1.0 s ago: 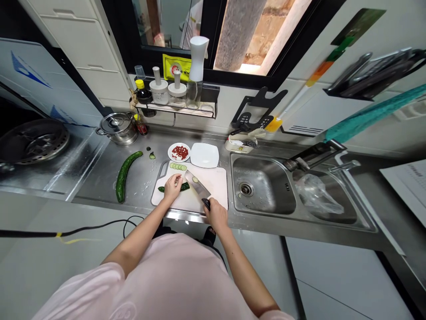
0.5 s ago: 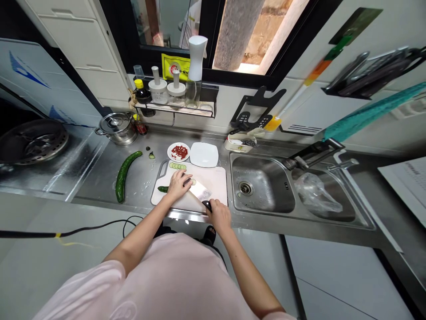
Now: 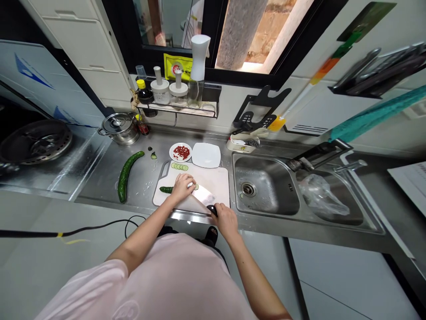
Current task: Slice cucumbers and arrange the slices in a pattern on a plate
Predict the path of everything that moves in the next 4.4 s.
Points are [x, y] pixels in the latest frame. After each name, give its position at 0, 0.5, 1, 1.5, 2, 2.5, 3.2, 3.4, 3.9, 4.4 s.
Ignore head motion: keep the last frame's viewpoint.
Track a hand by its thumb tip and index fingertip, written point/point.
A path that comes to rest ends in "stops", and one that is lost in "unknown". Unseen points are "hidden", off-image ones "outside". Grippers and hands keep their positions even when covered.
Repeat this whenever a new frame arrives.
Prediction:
cleaver with black handle: [204, 197] [208, 193] [209, 192] [209, 191] [208, 187] [200, 187] [196, 190] [195, 190] [196, 191] [199, 197]
thin cucumber slice: [196, 187] [186, 169] stops
left hand: [195, 185]/[195, 184] [186, 171]/[186, 169] [186, 169]/[187, 166] [185, 170]/[187, 168] [183, 178]/[184, 176] [187, 184]/[188, 183] [189, 186]/[190, 185] stops
right hand: [213, 212]/[216, 210] [217, 210]/[219, 208] [218, 210]/[219, 208] [217, 208]/[219, 208] [212, 201]/[215, 205] [205, 201]/[209, 204] [202, 203]/[205, 206] [201, 204]/[205, 206] [201, 204]/[204, 207] [204, 211]/[209, 213]

